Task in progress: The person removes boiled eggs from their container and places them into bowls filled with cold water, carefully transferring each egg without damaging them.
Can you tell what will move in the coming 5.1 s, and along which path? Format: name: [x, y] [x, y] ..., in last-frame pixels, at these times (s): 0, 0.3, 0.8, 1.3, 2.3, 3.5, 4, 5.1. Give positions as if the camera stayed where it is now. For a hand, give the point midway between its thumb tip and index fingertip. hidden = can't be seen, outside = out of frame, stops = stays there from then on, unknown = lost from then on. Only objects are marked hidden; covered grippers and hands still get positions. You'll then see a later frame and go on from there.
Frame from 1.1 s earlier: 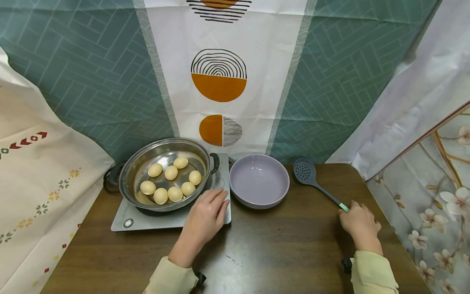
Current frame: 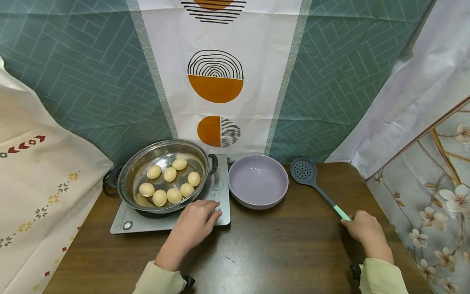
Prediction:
gray slotted spoon with mint handle: [315, 185] [316, 186] [318, 184] [313, 172] [282, 153] [247, 140] [233, 138] [203, 148]
left hand: [218, 208] [219, 209] [196, 192] [154, 170] [113, 174] [111, 178] stops
right hand: [344, 222] [343, 222] [348, 223] [344, 211] [319, 189] [293, 161] [282, 154] [240, 151]

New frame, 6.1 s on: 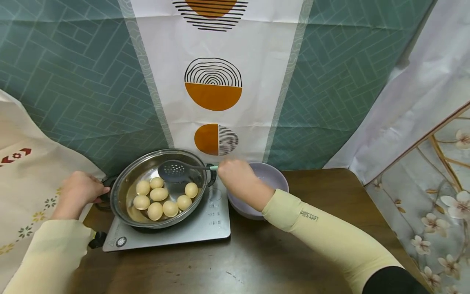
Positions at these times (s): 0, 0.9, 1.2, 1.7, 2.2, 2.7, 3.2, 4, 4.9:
gray slotted spoon with mint handle: [187, 169] [175, 193] [179, 193] [178, 189] [181, 189] [194, 168] [198, 179] [192, 194] [190, 190]
pale boiled egg: [184, 202] [184, 202] [184, 202] [184, 202] [184, 202] [184, 202] [188, 200] [175, 208] [168, 202]
right hand: [224, 172] [219, 191] [218, 190] [219, 188] [223, 187] [231, 171] [234, 176] [233, 184] [234, 186]

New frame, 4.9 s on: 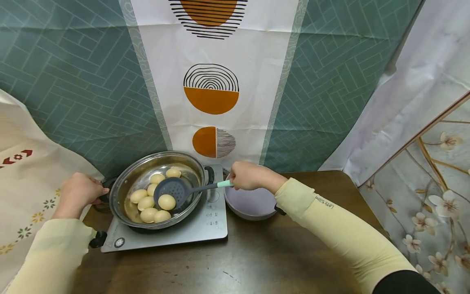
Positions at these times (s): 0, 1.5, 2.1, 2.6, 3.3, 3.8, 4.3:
gray slotted spoon with mint handle: [189, 190] [193, 176] [198, 170] [214, 162] [245, 163] [259, 173] [265, 183]
pale boiled egg: [167, 202] [169, 185] [174, 177] [190, 167] [223, 166] [238, 175] [246, 186]
right hand: [231, 186] [233, 177] [240, 173] [257, 168] [290, 175] [306, 187] [310, 195]

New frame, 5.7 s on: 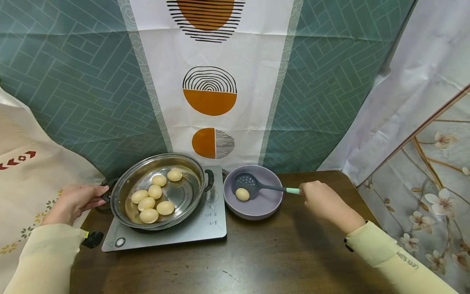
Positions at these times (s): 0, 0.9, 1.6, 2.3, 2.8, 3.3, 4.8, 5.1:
gray slotted spoon with mint handle: [261, 186] [262, 181] [256, 163] [236, 162] [222, 153] [200, 155] [186, 174] [188, 181]
pale boiled egg: [242, 194] [249, 185] stops
pale boiled egg: [175, 176] [175, 176] [175, 176] [175, 176] [175, 176] [175, 176] [170, 191] [170, 198]
right hand: [304, 198] [307, 192] [297, 183] [278, 180] [262, 170] [239, 166] [223, 177] [224, 180]

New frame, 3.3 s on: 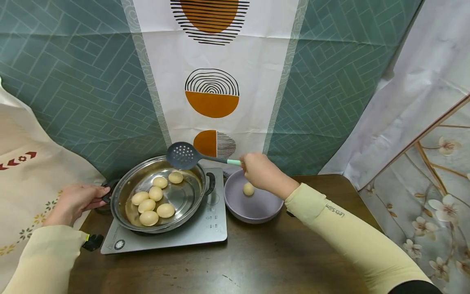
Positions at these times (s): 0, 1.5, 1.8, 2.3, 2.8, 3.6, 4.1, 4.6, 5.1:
gray slotted spoon with mint handle: [201, 157] [187, 176] [190, 183] [190, 191] [188, 188] [204, 176] [219, 166] [243, 167] [257, 178]
pale boiled egg: [175, 177] [171, 193] [171, 200] [169, 204] [164, 197] [178, 181] [196, 167] [232, 165] [245, 180]
right hand: [241, 169] [225, 180] [225, 183] [228, 186] [228, 186] [245, 181] [262, 175] [287, 179] [303, 191]

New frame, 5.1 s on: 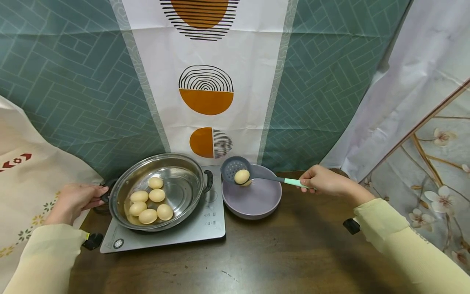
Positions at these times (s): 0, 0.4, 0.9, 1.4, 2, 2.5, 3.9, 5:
gray slotted spoon with mint handle: [253, 175] [257, 185] [259, 190] [259, 192] [256, 190] [255, 187] [251, 158] [201, 163]
pale boiled egg: [242, 176] [245, 189] [247, 196] [239, 199] [236, 202] [238, 205] stops
right hand: [299, 187] [302, 194] [302, 197] [302, 197] [302, 196] [302, 193] [294, 173] [238, 176]

